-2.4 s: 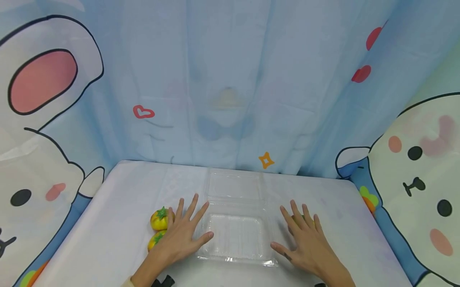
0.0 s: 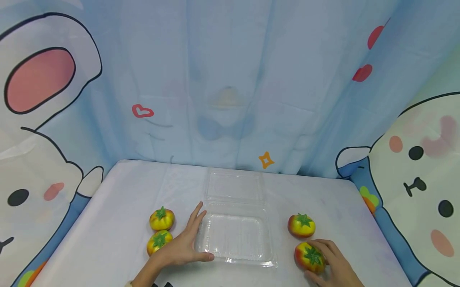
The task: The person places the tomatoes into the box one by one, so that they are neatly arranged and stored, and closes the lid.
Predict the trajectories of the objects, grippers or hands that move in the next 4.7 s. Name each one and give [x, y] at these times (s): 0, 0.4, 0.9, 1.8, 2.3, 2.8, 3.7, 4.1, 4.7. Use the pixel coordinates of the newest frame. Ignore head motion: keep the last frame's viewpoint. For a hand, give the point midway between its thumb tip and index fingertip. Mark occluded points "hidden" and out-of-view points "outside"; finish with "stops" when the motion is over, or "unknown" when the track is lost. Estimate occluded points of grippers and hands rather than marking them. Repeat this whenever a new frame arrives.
yellow-red tomato: [310, 257] [310, 257] [309, 254] [285, 242] [264, 241] [253, 241] [251, 245] stops
right hand: [312, 254] [311, 253] [312, 251] [290, 237] [270, 238] [260, 239] [258, 243] [258, 243] [267, 237]

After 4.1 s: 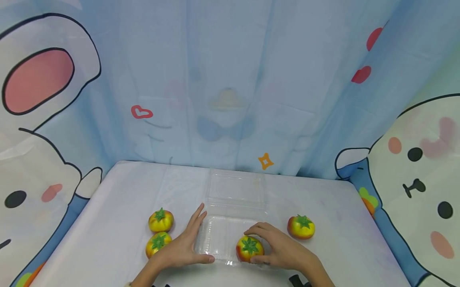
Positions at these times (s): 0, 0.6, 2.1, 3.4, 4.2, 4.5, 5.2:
yellow-red tomato: [301, 228] [301, 228] [301, 228] [295, 223] [264, 220] [257, 222] [253, 223]
right hand: [258, 245] [266, 238] [311, 221] [303, 219] [274, 217] [266, 219] [262, 220]

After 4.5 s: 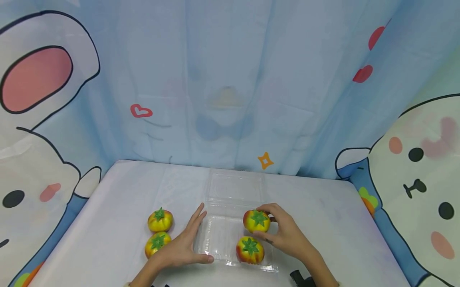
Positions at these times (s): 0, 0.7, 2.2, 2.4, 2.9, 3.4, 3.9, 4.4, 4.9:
right hand: [265, 219] [261, 220] [263, 220] [265, 217] [275, 221] [275, 230] [271, 235] stops

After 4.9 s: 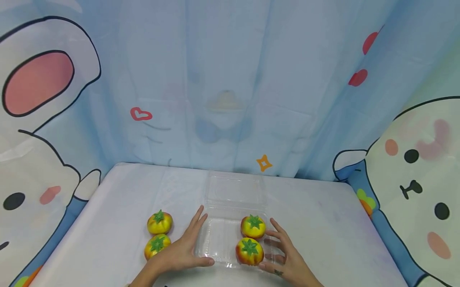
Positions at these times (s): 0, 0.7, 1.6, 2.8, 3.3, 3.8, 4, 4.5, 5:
yellow-red tomato: [157, 246] hidden [159, 248] [166, 248] [184, 241] [208, 236] [212, 238] [218, 241] [218, 246]
left hand: [224, 232] [207, 228] [181, 246] [189, 243] [203, 236] [224, 230] [229, 233] [234, 237] [233, 240]

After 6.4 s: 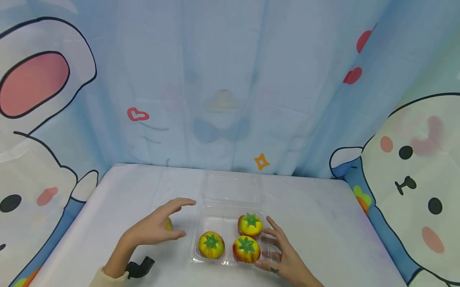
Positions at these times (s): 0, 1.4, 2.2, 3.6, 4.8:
yellow-red tomato: [165, 225] [160, 226] [182, 212] [216, 217] [217, 221]
left hand: [207, 216] [176, 222] [196, 208] [232, 215] [230, 217]

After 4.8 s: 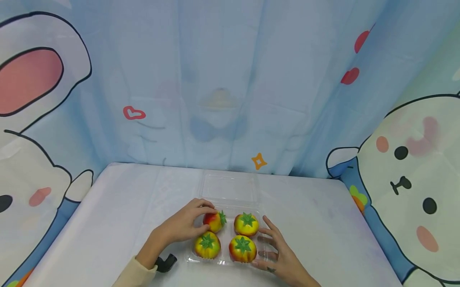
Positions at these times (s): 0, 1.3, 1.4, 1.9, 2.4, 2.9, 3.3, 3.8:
left hand: [227, 218] [217, 208] [214, 197] [208, 183] [215, 183] [214, 179] [213, 177] [205, 200]

